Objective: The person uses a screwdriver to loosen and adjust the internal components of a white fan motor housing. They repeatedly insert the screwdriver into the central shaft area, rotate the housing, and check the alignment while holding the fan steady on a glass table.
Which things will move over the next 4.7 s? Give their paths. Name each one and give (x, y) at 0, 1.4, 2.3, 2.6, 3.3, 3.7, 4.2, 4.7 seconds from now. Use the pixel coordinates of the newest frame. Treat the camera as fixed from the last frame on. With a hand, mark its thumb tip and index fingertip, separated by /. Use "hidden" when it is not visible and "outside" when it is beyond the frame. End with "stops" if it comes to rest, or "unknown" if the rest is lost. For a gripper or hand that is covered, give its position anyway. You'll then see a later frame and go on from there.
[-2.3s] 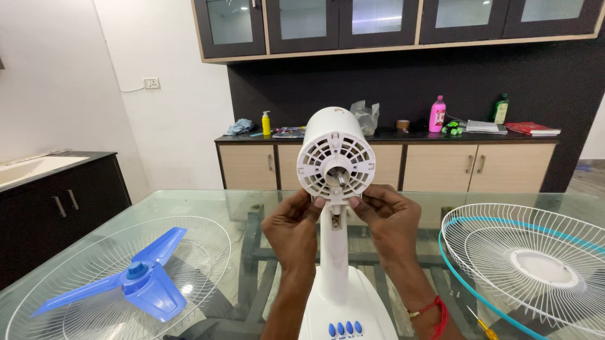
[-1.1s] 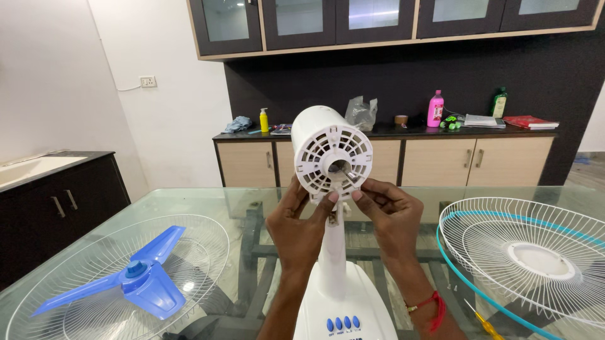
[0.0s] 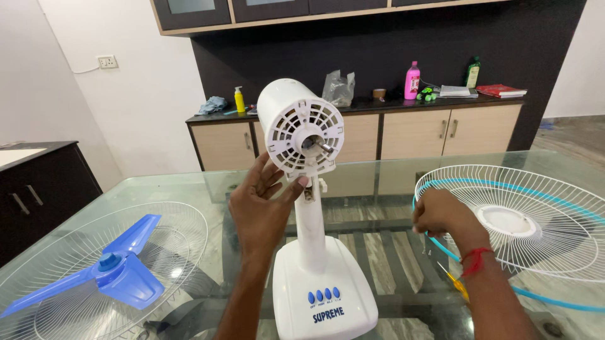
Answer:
white fan motor housing: (293, 110) (294, 109) (288, 111) (289, 112) (287, 114) (289, 112) (282, 114) (271, 115)
left hand: (305, 182)/(270, 152) (303, 188)/(268, 155) (295, 165)/(269, 139) (299, 167)/(266, 143) (295, 167)/(277, 146) (290, 168)/(253, 147) (288, 179)/(263, 139) (265, 170)/(256, 145)
right hand: (419, 230)/(419, 226) (405, 213)/(408, 213) (330, 178)/(328, 174) (332, 177)/(330, 172) (329, 169)/(329, 163) (332, 167)/(332, 162) (325, 170)/(327, 166) (328, 165)/(330, 163)

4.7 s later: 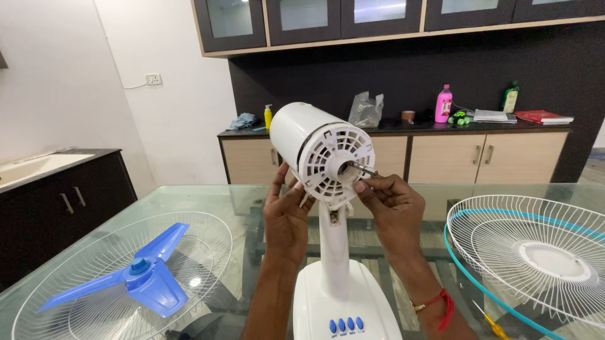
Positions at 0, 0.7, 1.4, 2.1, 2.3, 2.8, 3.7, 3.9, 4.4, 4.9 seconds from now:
white fan motor housing: (306, 136) (315, 148) (317, 144) (333, 142) stops
small metal screw: hidden hidden hidden hidden hidden hidden (349, 149) (346, 142) (338, 143) (340, 142)
left hand: (298, 189)/(289, 164) (293, 177)/(286, 158) (349, 182)/(335, 147) (339, 182)/(331, 145) (335, 182)/(325, 143) (338, 181)/(326, 144) (337, 178)/(334, 143) (336, 177)/(333, 143) (336, 176)/(332, 140) (335, 172)/(325, 141)
right hand: (360, 188)/(362, 185) (367, 190)/(370, 184) (361, 188)/(365, 180) (355, 195)/(362, 210) (355, 193)/(359, 204) (391, 180)/(390, 176) (353, 155)/(351, 145) (354, 146)/(350, 137) (342, 150)/(340, 135) (342, 149)/(346, 138)

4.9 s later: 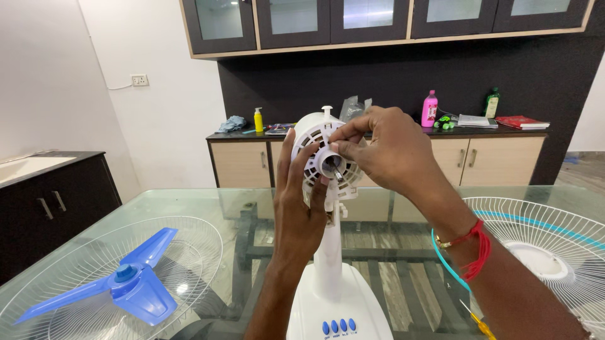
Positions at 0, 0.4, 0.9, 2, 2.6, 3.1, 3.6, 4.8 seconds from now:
yellow screwdriver: (481, 324) (481, 324) (481, 324) (481, 324) outside (489, 335) (474, 256) (360, 172)
right hand: (331, 151)/(335, 140) (332, 146)/(336, 141) (333, 147)/(339, 143) (410, 224)/(426, 227) outside/(498, 331) outside/(497, 319) (467, 267)/(466, 249) (364, 179)/(373, 165)

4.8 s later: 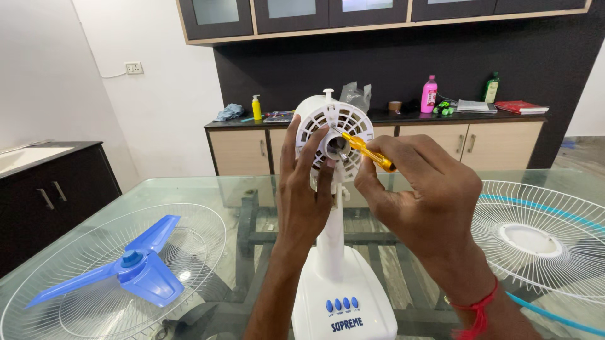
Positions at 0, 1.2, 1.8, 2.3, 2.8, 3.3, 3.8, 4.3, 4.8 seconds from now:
yellow screwdriver: (363, 148) (359, 143) (354, 149) (352, 143) (353, 141) (351, 139) (344, 143) (352, 146) (353, 150)
left hand: (329, 158)/(324, 128) (325, 160)/(322, 128) (325, 160)/(315, 124) (327, 159)/(312, 126) (323, 158)/(313, 124) (326, 156)/(294, 122) stops
right hand: (365, 162)/(374, 147) (354, 146)/(370, 134) (344, 150)/(351, 140) (339, 147)/(356, 145) (347, 150)/(364, 138) (342, 147)/(353, 119) (335, 150)/(344, 132) (346, 161)/(358, 135) (332, 153)/(352, 152)

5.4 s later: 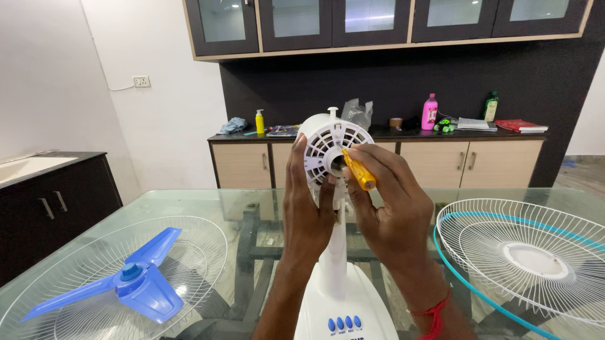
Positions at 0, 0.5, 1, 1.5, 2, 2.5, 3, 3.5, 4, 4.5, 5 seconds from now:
yellow screwdriver: (357, 169) (361, 156) (374, 156) (370, 161) (375, 158) (376, 159) (378, 153) (378, 155) (371, 154) (370, 160) (372, 161)
left hand: (332, 173)/(299, 139) (331, 173)/(298, 137) (335, 174)/(301, 135) (321, 177)/(303, 138) (322, 179)/(302, 149) (320, 180)/(298, 152) stops
right hand: (344, 176)/(353, 153) (351, 168)/(383, 161) (369, 169)/(394, 167) (370, 177)/(390, 181) (378, 172)/(399, 178) (383, 176)/(404, 188) (386, 176)/(408, 185) (383, 178)/(405, 186) (375, 184)/(393, 185) (373, 176)/(394, 186) (372, 177)/(396, 194)

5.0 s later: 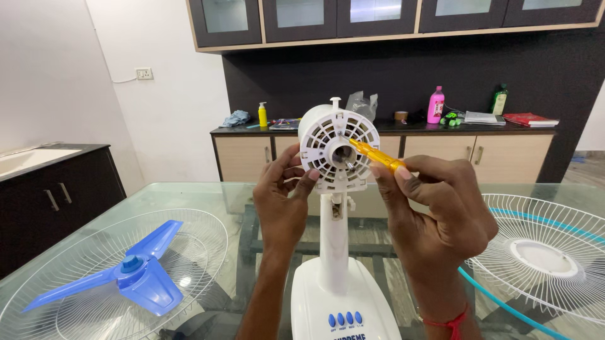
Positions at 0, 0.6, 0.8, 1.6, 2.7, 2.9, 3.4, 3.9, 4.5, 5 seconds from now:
yellow screwdriver: (374, 154) (362, 157) (356, 162) (362, 157) (365, 146) (358, 139) stops
left hand: (319, 173)/(300, 146) (315, 173)/(299, 146) (318, 173)/(307, 156) (311, 171)/(303, 154) (343, 185)/(317, 163) (355, 189)/(330, 171) (358, 187)/(309, 164) (350, 180)/(313, 158) (349, 180)/(324, 159) (352, 180)/(325, 159)
right hand: (375, 170)/(399, 188) (365, 175)/(380, 191) (358, 179)/(377, 211) (364, 172)/(376, 177) (374, 169)/(380, 157) (370, 161)/(370, 141) (384, 183)/(362, 137) (386, 172)/(373, 130) (367, 159)/(378, 135) (385, 172)/(377, 144)

